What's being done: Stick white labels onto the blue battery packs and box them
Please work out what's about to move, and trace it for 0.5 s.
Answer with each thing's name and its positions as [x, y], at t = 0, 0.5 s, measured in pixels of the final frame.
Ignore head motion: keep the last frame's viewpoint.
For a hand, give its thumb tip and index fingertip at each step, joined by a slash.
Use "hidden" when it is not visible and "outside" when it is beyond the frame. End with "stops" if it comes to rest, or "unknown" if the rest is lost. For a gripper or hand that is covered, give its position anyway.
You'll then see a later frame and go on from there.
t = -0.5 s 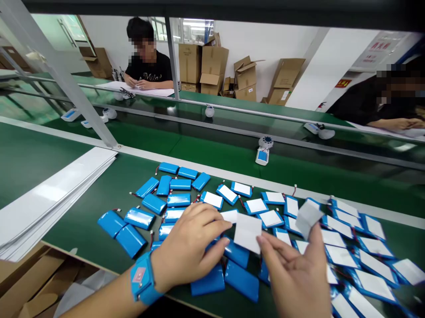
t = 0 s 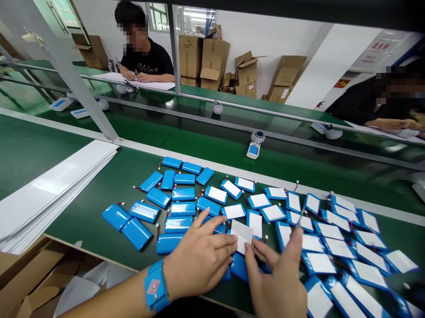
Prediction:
white label piece: [242, 236] [254, 274]
folded white label piece: [302, 213] [321, 266]
left hand: [234, 261]/[245, 249] [235, 277]/[253, 268]
right hand: [250, 240]/[294, 226] [268, 277]/[325, 265]

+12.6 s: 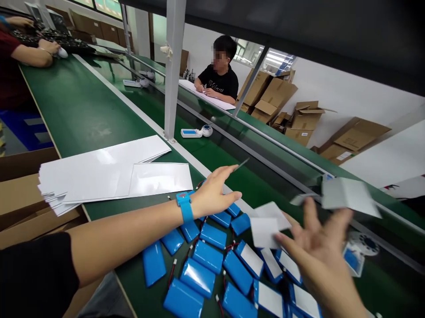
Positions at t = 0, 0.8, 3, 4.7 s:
long strip of white labels: hidden [310, 165] [248, 158] hidden
short strip of white labels: hidden [258, 192] [206, 186] hidden
white label pair with dark backing: [242, 164] [246, 175] [207, 149] [213, 147]
left hand: [240, 192]/[237, 167] [244, 227]/[243, 177] [207, 192]/[205, 151] [219, 194]/[213, 149]

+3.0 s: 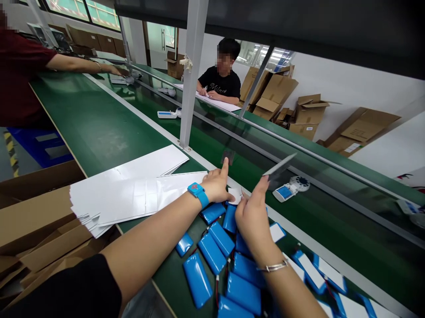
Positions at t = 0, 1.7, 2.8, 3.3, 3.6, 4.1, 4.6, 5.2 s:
long strip of white labels: [279, 165] hidden hidden [316, 248] [371, 248] [419, 249] [369, 276] outside
white label pair with dark backing: [228, 156] [238, 155] [256, 175] [263, 177] [264, 187] [335, 263] [296, 278] [326, 306]
left hand: [234, 201]/[226, 158] [251, 204]/[237, 157] [256, 222]/[253, 176] [252, 231]/[258, 176] [250, 247]/[262, 187] [332, 307]/[355, 276] [273, 271]/[289, 261] [280, 295]/[295, 284]

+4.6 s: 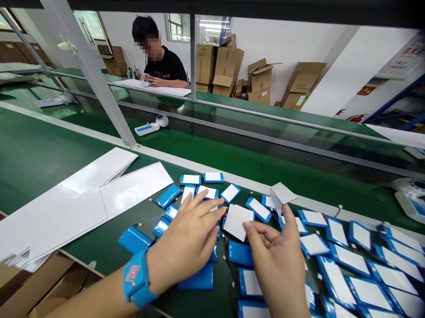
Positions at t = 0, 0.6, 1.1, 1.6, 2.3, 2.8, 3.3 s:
long strip of white labels: [282, 196] [312, 192] [301, 210] [247, 245] [219, 239] hidden hidden
white label pair with dark backing: [238, 222] [257, 232] [248, 256] hidden hidden hidden hidden
left hand: [213, 225]/[227, 211] [225, 241]/[239, 226] [223, 275]/[252, 263] [172, 239]/[185, 222] [194, 256]/[208, 234] [189, 256]/[200, 230] [196, 267]/[208, 231]
right hand: [248, 217]/[283, 206] [269, 228]/[309, 205] [259, 252]/[292, 225] [253, 251]/[269, 238] [208, 237]/[234, 234] unknown

